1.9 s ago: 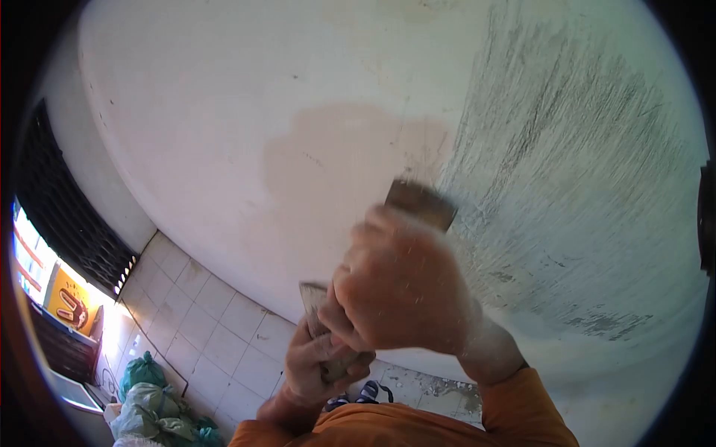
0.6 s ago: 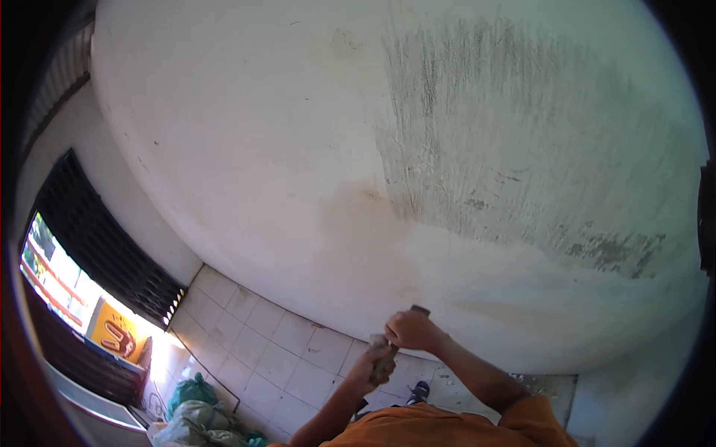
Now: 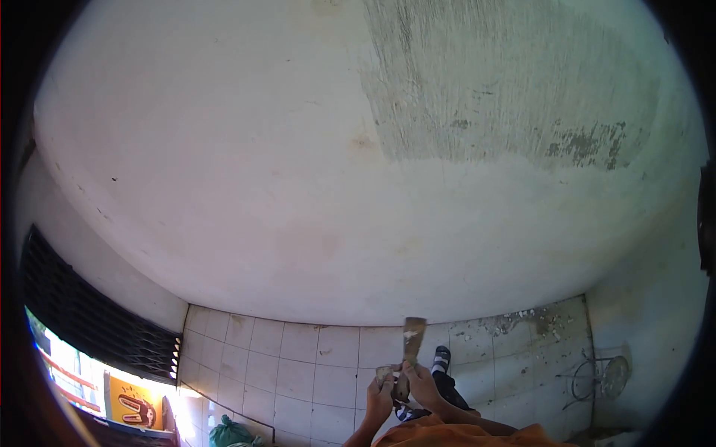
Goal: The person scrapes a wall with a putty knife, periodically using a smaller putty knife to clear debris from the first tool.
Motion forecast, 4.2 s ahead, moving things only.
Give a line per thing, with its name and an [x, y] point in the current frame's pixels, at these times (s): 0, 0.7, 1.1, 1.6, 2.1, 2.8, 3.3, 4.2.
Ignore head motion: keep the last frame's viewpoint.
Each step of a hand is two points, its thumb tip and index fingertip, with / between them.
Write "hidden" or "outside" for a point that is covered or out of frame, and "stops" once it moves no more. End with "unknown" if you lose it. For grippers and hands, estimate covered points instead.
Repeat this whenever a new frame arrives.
large rusty putty knife: [412, 346] [414, 145] [424, 136] [433, 143] [432, 175] [432, 147] [416, 139] [405, 124]
smaller putty knife: [386, 378] [456, 215] [462, 192] [463, 182] [460, 212] [466, 199] [453, 203] [445, 181]
left hand: [388, 376]/[394, 377] [449, 196]/[454, 184] [452, 165]/[449, 158] [453, 159]/[444, 156] [455, 193]/[449, 189] [455, 181]/[450, 178] [447, 176]/[441, 170] [429, 174]/[422, 162]
right hand: [405, 361]/[397, 366] [444, 216]/[423, 230] [447, 209]/[441, 233] [456, 215]/[443, 230] [452, 223]/[441, 235] [443, 222]/[438, 239] [434, 218]/[427, 237] [412, 207]/[410, 210]

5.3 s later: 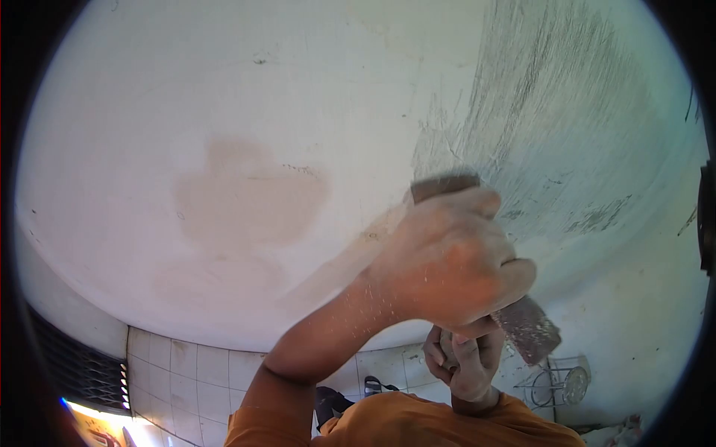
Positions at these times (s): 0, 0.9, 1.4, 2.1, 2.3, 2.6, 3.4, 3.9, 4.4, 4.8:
large rusty putty knife: [446, 188] [446, 175] [458, 132] [433, 190] [427, 227] [428, 226] [427, 227] [434, 210] [413, 256] [422, 242]
smaller putty knife: [522, 324] [544, 309] [577, 285] [518, 317] [494, 328] [501, 329] [498, 333] [512, 321] [475, 336] [486, 333]
left hand: [483, 310]/[487, 282] [494, 289]/[488, 272] [531, 281]/[506, 258] [487, 311]/[485, 283] [465, 315]/[461, 301] [477, 304]/[466, 295] [468, 316]/[461, 300] [468, 310]/[471, 292] [451, 327]/[451, 313] [461, 315]/[451, 306]
right hand: [452, 332]/[435, 316] [475, 325]/[458, 345] [493, 319]/[472, 346] [456, 331]/[440, 348] [443, 335]/[427, 345] [448, 338]/[430, 338] [440, 342]/[423, 319] [445, 329]/[433, 347] [432, 341]/[422, 357] [432, 346]/[420, 345]

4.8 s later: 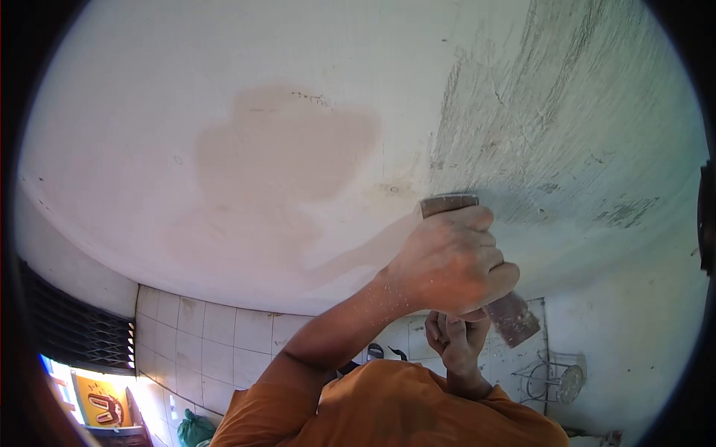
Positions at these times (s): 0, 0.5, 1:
large rusty putty knife: [450, 206] [448, 211] [438, 218]
left hand: [484, 292]/[475, 280] [486, 295]/[477, 281] [475, 306]/[473, 286]
right hand: [448, 323]/[434, 321] [449, 326]/[438, 341] [440, 332]/[432, 348]

